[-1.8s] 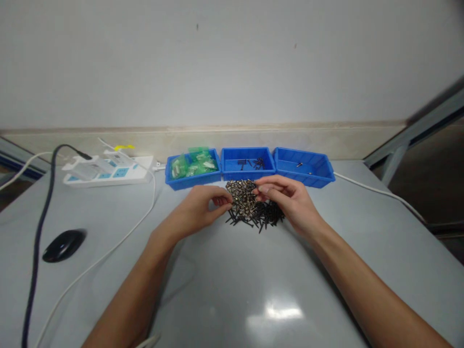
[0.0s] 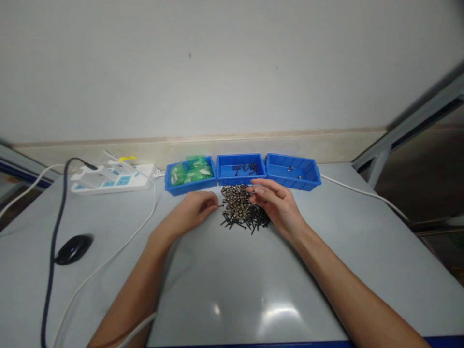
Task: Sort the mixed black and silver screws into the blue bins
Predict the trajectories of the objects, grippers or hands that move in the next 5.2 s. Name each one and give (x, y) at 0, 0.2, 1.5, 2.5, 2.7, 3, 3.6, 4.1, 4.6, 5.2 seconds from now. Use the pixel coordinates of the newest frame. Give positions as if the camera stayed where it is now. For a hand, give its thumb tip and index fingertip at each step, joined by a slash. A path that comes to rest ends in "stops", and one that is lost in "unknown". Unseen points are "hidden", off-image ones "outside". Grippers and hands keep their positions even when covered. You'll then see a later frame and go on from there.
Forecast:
black screw: hidden hidden hidden hidden hidden hidden hidden hidden (221, 210) (234, 208)
left hand: (215, 206)/(218, 210) (227, 206)/(224, 202) (219, 210)/(224, 209) (220, 212)/(222, 215) (220, 212)/(222, 214) (220, 213)/(221, 215) (221, 215)/(225, 215) (222, 219)/(227, 217) (219, 210)/(220, 213) (233, 211)/(229, 203)
right hand: (255, 190)/(252, 182) (247, 196)/(244, 191) (241, 191)/(246, 163) (250, 197)/(249, 182) (249, 198)/(248, 184) (248, 198)/(247, 186) (248, 200)/(245, 189) (246, 202)/(242, 191) (246, 202)/(242, 192) (238, 206)/(236, 202)

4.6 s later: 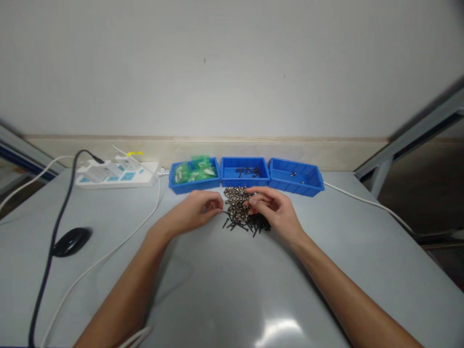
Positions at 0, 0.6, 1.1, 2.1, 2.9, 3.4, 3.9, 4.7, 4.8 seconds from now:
black screw: (224, 211) (237, 208) hidden hidden hidden hidden hidden hidden hidden
black screw: hidden hidden hidden hidden hidden (228, 220) (227, 219) (236, 210) (236, 213)
left hand: (222, 210)/(223, 213) (236, 211)/(232, 203) (229, 222)/(230, 222) (232, 208)/(229, 203) (237, 214)/(228, 205) (227, 213)/(228, 215) (219, 214)/(224, 217) (235, 213)/(231, 207) (235, 215)/(233, 208)
right hand: (250, 203)/(246, 193) (242, 206)/(239, 203) (250, 197)/(249, 182) (248, 203)/(245, 190) (241, 210)/(239, 205) (246, 204)/(243, 185) (248, 201)/(245, 190) (241, 216)/(238, 209) (240, 218)/(237, 211)

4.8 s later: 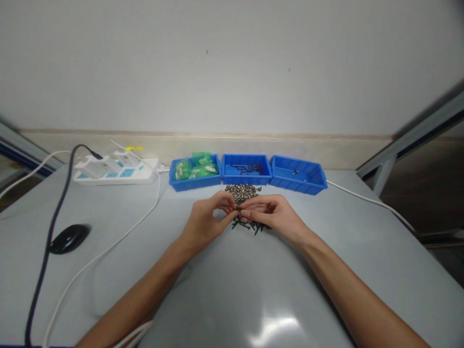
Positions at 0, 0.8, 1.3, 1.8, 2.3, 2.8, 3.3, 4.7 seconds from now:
left hand: (237, 212)/(235, 205) (230, 207)/(233, 201) (237, 207)/(235, 203) (232, 214)/(235, 216) (234, 205)/(235, 204) (239, 226)/(238, 222) (233, 213)/(234, 214) (234, 212)/(235, 210)
right hand: (243, 214)/(240, 207) (247, 202)/(243, 195) (246, 210)/(243, 204) (254, 198)/(258, 168) (246, 204)/(242, 195) (250, 198)/(247, 185) (253, 197)/(249, 185) (246, 205)/(243, 201)

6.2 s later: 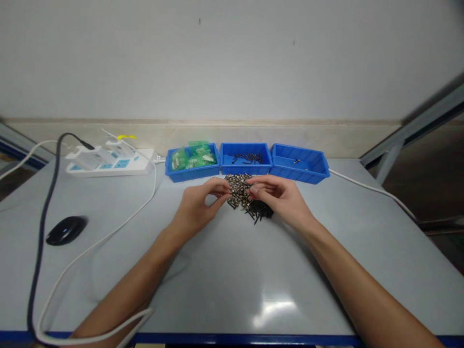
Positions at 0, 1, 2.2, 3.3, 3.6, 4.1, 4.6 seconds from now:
left hand: (229, 195)/(229, 190) (230, 201)/(232, 203) (249, 218)/(252, 216) (241, 202)/(243, 203) (236, 197)/(235, 194) (234, 210)/(237, 210) (233, 199)/(235, 198)
right hand: (249, 191)/(246, 183) (252, 186)/(253, 165) (261, 177)/(261, 158) (262, 179)/(259, 171) (245, 201)/(242, 193) (258, 187)/(259, 156) (245, 196)/(243, 188)

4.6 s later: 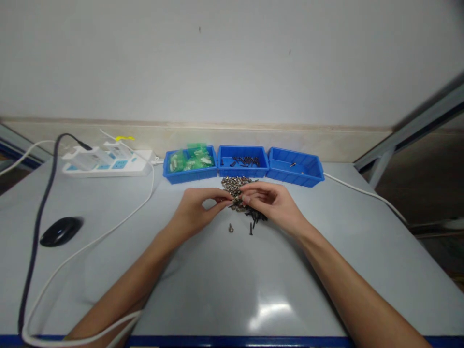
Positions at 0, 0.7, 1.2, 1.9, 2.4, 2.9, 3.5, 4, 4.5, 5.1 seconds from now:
black screw: (251, 229) (251, 229) (251, 229) (251, 229) (251, 229) (251, 229) (238, 193) hidden hidden hidden
small silver screw: (231, 228) (235, 216) (237, 208) (243, 181) (241, 189) hidden hidden hidden hidden hidden
left hand: (230, 202)/(232, 200) (238, 225)/(239, 217) (236, 209)/(237, 210) (243, 185)/(238, 180) (239, 192)/(237, 186) (248, 221)/(252, 222) (235, 196)/(237, 195) (243, 207)/(244, 206) (250, 212)/(249, 215) (245, 203)/(249, 205)
right hand: (242, 199)/(240, 191) (258, 180)/(255, 177) (260, 178)/(257, 173) (250, 188)/(248, 178) (245, 195)/(245, 191) (273, 173)/(271, 165) (252, 188)/(249, 185) (252, 190)/(253, 157) (272, 172)/(267, 167) (274, 189)/(274, 190)

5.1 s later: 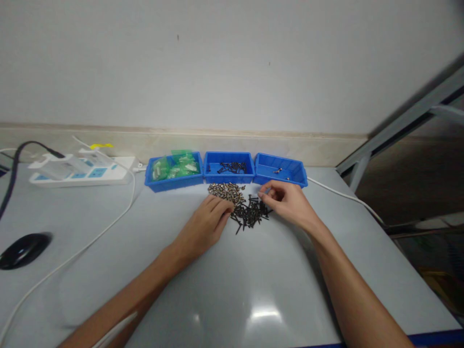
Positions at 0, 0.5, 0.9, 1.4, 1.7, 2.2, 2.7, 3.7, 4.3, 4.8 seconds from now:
pile of black screws: (252, 213) (243, 213) (234, 217) (234, 211) (232, 211) (225, 212) (229, 214) stops
black screw: hidden hidden hidden hidden hidden hidden (236, 194) (228, 205) hidden hidden
left hand: (230, 212)/(233, 215) (224, 214)/(232, 209) (210, 218)/(212, 219) (208, 223)/(210, 222) (211, 219)/(211, 221) (212, 218)/(211, 220) (212, 213)/(215, 216) (224, 208)/(223, 204) (221, 219)/(222, 223) (221, 206)/(219, 205)
right hand: (259, 196)/(259, 197) (247, 209)/(250, 208) (235, 202)/(237, 197) (248, 203)/(253, 198) (244, 215)/(244, 208) (239, 197)/(236, 196) (237, 197)/(236, 196) (230, 204)/(230, 203) (258, 178)/(258, 168) (236, 193)/(235, 190)

